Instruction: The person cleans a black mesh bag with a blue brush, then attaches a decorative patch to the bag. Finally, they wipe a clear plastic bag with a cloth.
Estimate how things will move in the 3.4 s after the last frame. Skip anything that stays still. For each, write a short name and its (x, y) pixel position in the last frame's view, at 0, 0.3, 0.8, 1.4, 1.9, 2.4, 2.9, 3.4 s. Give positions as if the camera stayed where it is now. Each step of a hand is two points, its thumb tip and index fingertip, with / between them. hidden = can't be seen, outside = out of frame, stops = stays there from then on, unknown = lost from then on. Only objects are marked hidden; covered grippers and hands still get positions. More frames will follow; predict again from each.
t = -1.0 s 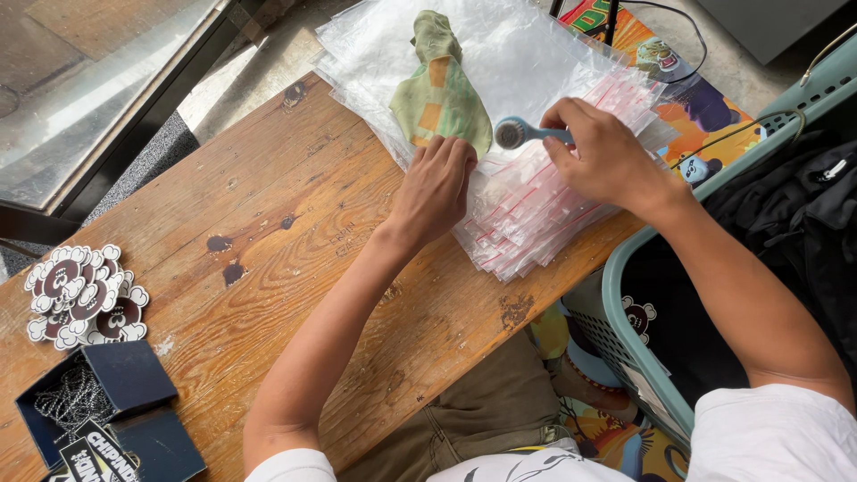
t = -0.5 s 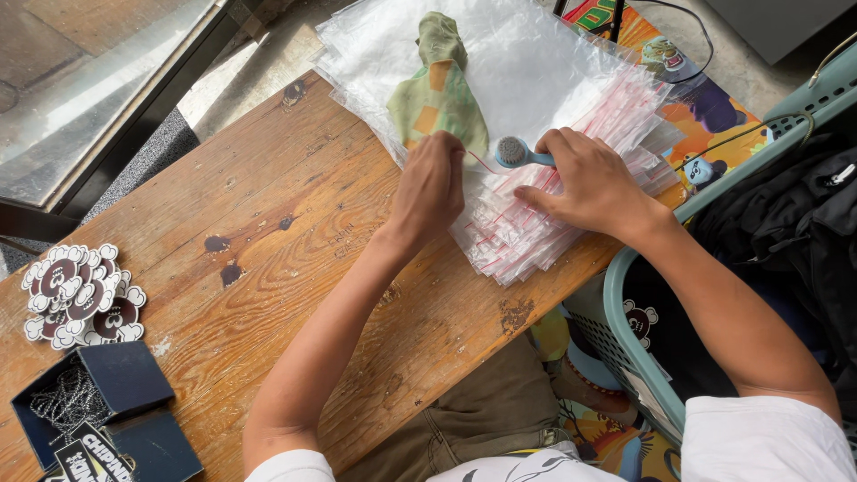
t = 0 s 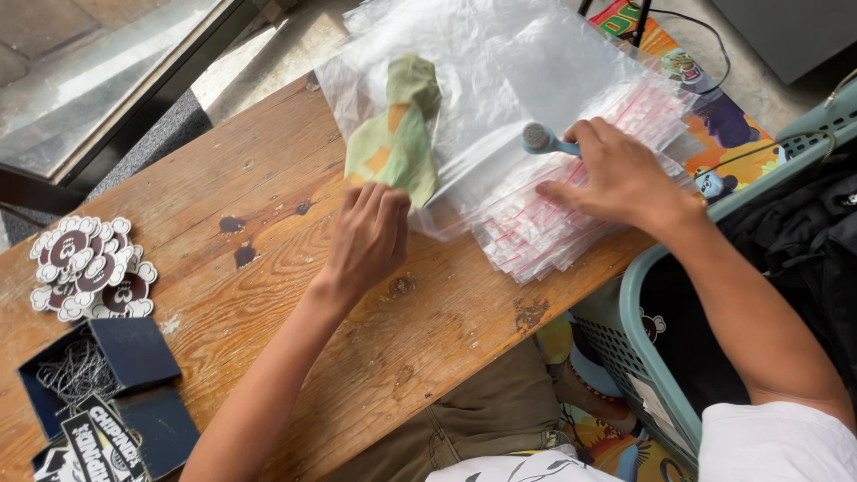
blue brush: (554, 143) (516, 130) (466, 158) stops
green cloth with orange squares: (396, 137) (337, 221) (275, 279) (261, 277) (313, 368) (299, 343) (284, 287) (245, 190)
clear plastic zip bag: (435, 134) (365, 208) (311, 255) (266, 260) (296, 256) (315, 269) (306, 263) (319, 262)
left hand: (405, 209)/(405, 209) (335, 305)/(343, 307) (283, 386)/(277, 380) (235, 323)/(205, 281) (259, 318)/(246, 282) (290, 346)/(254, 282) (335, 390)/(231, 303) (344, 380)/(257, 299)
right hand: (538, 196)/(571, 145) (508, 159)/(554, 131) (345, 271)/(333, 203) (253, 313)/(228, 266) (322, 398)/(303, 395) (297, 340)/(280, 334) (262, 316)/(244, 304) (205, 198)/(226, 184)

